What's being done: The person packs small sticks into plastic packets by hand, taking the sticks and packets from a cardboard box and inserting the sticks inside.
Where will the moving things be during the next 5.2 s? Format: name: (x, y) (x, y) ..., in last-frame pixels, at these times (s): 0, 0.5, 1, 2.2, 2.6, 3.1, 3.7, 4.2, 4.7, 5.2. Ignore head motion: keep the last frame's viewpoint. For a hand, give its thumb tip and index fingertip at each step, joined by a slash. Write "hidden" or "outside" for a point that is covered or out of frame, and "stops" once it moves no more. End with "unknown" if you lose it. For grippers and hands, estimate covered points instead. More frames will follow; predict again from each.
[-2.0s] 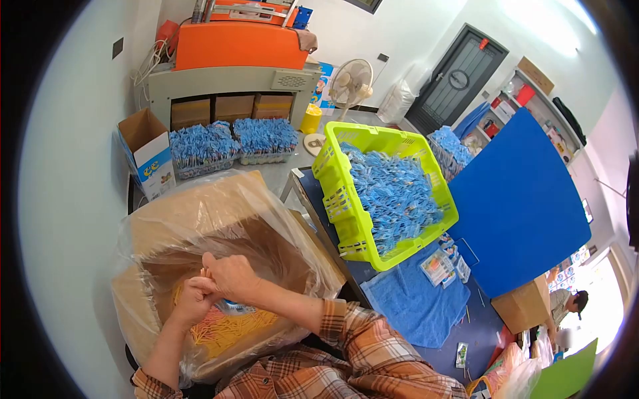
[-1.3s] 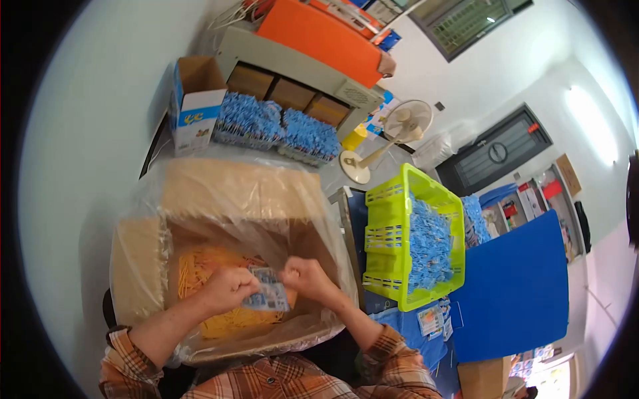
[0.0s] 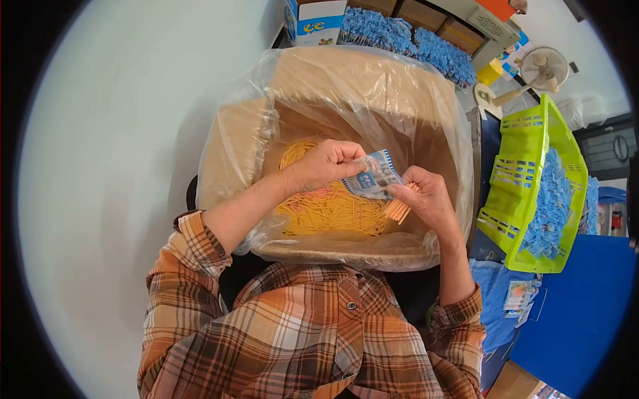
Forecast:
blue and white plastic packet: (372, 176) (366, 180) (367, 183) (396, 186) (404, 198) (400, 210) (400, 197) (397, 202) (393, 193) (405, 198)
bunch of pink and yellow sticks: (400, 205) (392, 214) (397, 236) (413, 258) (456, 247) (425, 207) (414, 191) (414, 194) (409, 191) (492, 276)
left hand: (366, 168)/(369, 172) (364, 174)/(367, 175) (358, 180)/(359, 180) (398, 192)/(394, 181) (389, 198)/(394, 193) (384, 210)/(390, 204) (385, 203)/(389, 197) (382, 202)/(385, 198) (386, 192)/(388, 190) (386, 198)/(387, 196)
right hand: (389, 186)/(398, 192) (384, 194)/(395, 198) (384, 213)/(397, 215) (422, 250)/(422, 243) (462, 217)/(454, 228) (429, 176)/(429, 191) (415, 162)/(420, 175) (412, 159)/(429, 176) (408, 163)/(423, 176) (422, 221)/(431, 210)

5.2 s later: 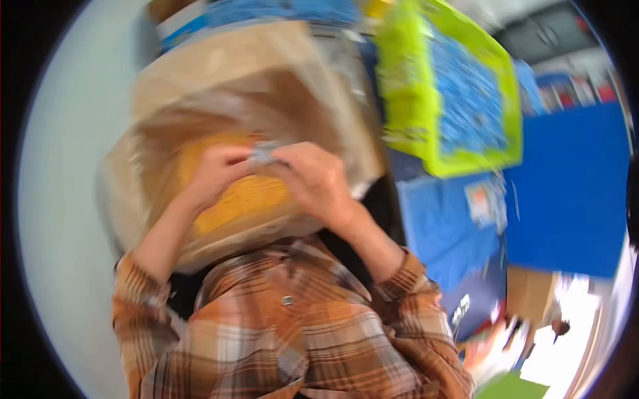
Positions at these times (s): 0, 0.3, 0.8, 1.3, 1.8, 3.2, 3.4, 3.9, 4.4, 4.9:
blue and white plastic packet: (263, 155) (478, 211) (477, 200) (466, 198) (466, 198) hidden hidden hidden hidden hidden
bunch of pink and yellow sticks: (427, 194) (477, 212) (473, 201) (463, 199) (463, 199) hidden hidden hidden hidden hidden
blue and white plastic packet: hidden (279, 154) (279, 154) (276, 155) (260, 155) (152, 99) stops
left hand: (256, 163)/(261, 160) (255, 149)/(262, 145) (268, 154)/(269, 145) (275, 142)/(280, 134) (253, 145)/(254, 146) (143, 100)/(154, 98) (137, 100)/(149, 96) stops
right hand: (289, 168)/(290, 153) (493, 213)/(496, 207) (479, 209)/(488, 200) (436, 213)/(437, 204) (282, 149)/(287, 130) (218, 137)/(217, 131) (213, 151)/(210, 145) (215, 202)/(211, 202) (196, 143)/(188, 138) (179, 165)/(171, 156)

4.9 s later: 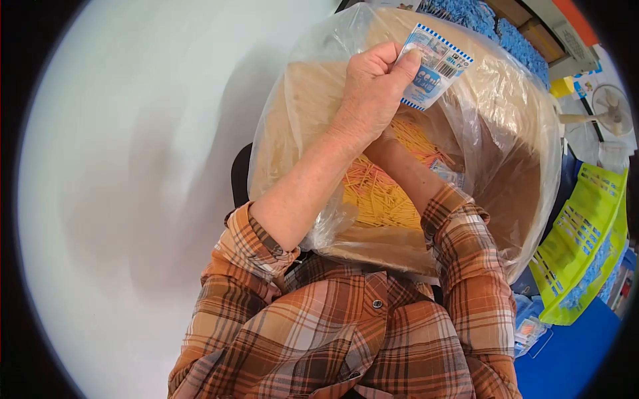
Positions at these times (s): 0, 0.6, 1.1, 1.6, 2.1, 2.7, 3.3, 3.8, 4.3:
blue and white plastic packet: (431, 68) (422, 142) (438, 175) (438, 107) (436, 115) (445, 167) (449, 168) (462, 152) (475, 167)
bunch of yellow sticks: hidden hidden (457, 133) (423, 62) (427, 69) (454, 124) (481, 171) (450, 245) (501, 174)
left hand: (421, 54)/(428, 61) (426, 131)/(420, 134) (442, 165)/(442, 160) (436, 93)/(436, 100) (434, 103)/(432, 107) (445, 156)/(447, 153) (453, 161)/(447, 163) (464, 143)/(462, 147) (466, 163)/(471, 158)
right hand: (352, 120)/(348, 106) (410, 159)/(409, 137) (465, 142)/(460, 126) (390, 158)/(397, 158) (394, 140)/(393, 137) (472, 127)/(470, 127) (485, 151)/(486, 161) (449, 221)/(455, 229) (514, 144)/(514, 162)

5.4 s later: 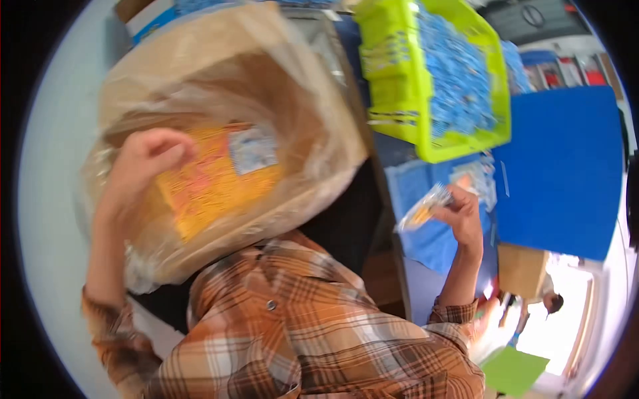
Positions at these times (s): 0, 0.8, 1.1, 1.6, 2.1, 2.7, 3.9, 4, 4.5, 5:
blue and white plastic packet: (424, 208) (464, 180) stops
bunch of yellow sticks: (422, 213) (461, 176) (460, 178) (460, 178) (460, 178) (460, 178) (460, 178) (460, 178) (460, 178) hidden
blue and white plastic packet: (253, 150) (258, 148) (255, 143) (109, 124) (111, 119) (177, 193) (200, 148) (200, 148) (202, 148) (219, 159)
bunch of yellow sticks: hidden hidden hidden hidden hidden hidden (252, 121) (241, 131) (214, 127) (226, 165)
left hand: (183, 147)/(190, 148) (251, 162)/(250, 138) (247, 156)/(247, 147) (107, 124)/(111, 114) (109, 125)/(112, 113) (177, 183)/(172, 179) (190, 147)/(195, 145) (192, 149)/(196, 143) (198, 154)/(205, 145) (199, 150)/(207, 142)
right hand: (433, 204)/(433, 191) (464, 190)/(476, 180) (424, 195)/(429, 187) (177, 174)/(178, 174) (180, 179)/(176, 175) (191, 150)/(191, 146) (240, 85)/(252, 101) (220, 92)/(239, 106) (192, 98)/(214, 106) (229, 161)/(234, 141)

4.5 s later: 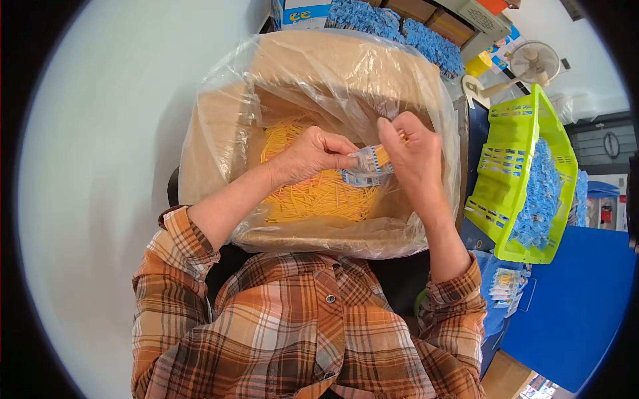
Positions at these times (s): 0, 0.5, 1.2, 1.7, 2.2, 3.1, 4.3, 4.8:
blue and white plastic packet: (365, 164) (374, 180) (507, 279) stops
bunch of yellow sticks: (383, 155) (371, 186) (503, 277) stops
blue and white plastic packet: (354, 167) (354, 167) (354, 167) (358, 166) (358, 165) (313, 88) (347, 185) (352, 163)
bunch of pink and yellow sticks: hidden hidden hidden hidden hidden hidden (350, 138) (370, 130)
left hand: (355, 164)/(361, 160) (356, 161)/(360, 158) (340, 170)/(340, 163) (346, 166)/(354, 149) (353, 166)/(352, 161) (305, 91)/(307, 97) (345, 177)/(340, 177) (342, 159)/(338, 163)
right hand: (384, 122)/(392, 138) (385, 188)/(395, 175) (517, 273)/(528, 275) (485, 283)/(491, 278) (429, 251)/(436, 246) (281, 166)/(279, 159) (336, 144)/(347, 133) (367, 114)/(372, 123)

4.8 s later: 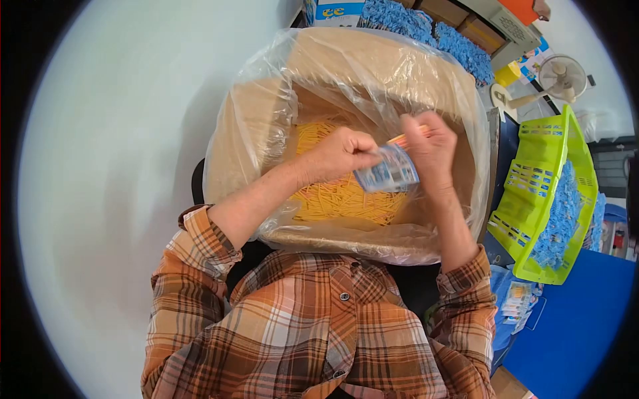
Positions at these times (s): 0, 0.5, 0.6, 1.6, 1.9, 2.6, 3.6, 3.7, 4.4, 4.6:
blue and white plastic packet: (387, 170) (378, 158) (372, 160) (383, 153) (386, 124) (372, 95) (384, 175) (382, 207) (417, 223) (421, 210)
bunch of pink and yellow sticks: (407, 138) (422, 164) (422, 166) (402, 143) (379, 134) (363, 104) (376, 182) (372, 208) hidden hidden
pair of pink sticks: hidden hidden hidden hidden hidden hidden (454, 149) (439, 161) (427, 201) (469, 199)
left hand: (377, 164)/(372, 168) (376, 153)/(380, 155) (374, 152)/(377, 154) (377, 147)/(382, 146) (371, 121)/(379, 122) (353, 91)/(364, 93) (380, 170)/(388, 169) (380, 198)/(389, 197) (409, 223)/(414, 221) (412, 207)/(417, 208)
right hand: (405, 120)/(409, 130) (420, 131)/(428, 148) (422, 132)/(430, 151) (401, 119)/(408, 132) (437, 102)/(423, 110) (327, 161)/(323, 159) (461, 157)/(455, 149) (449, 168)/(443, 161) (445, 201)/(444, 201) (492, 197)/(489, 196)

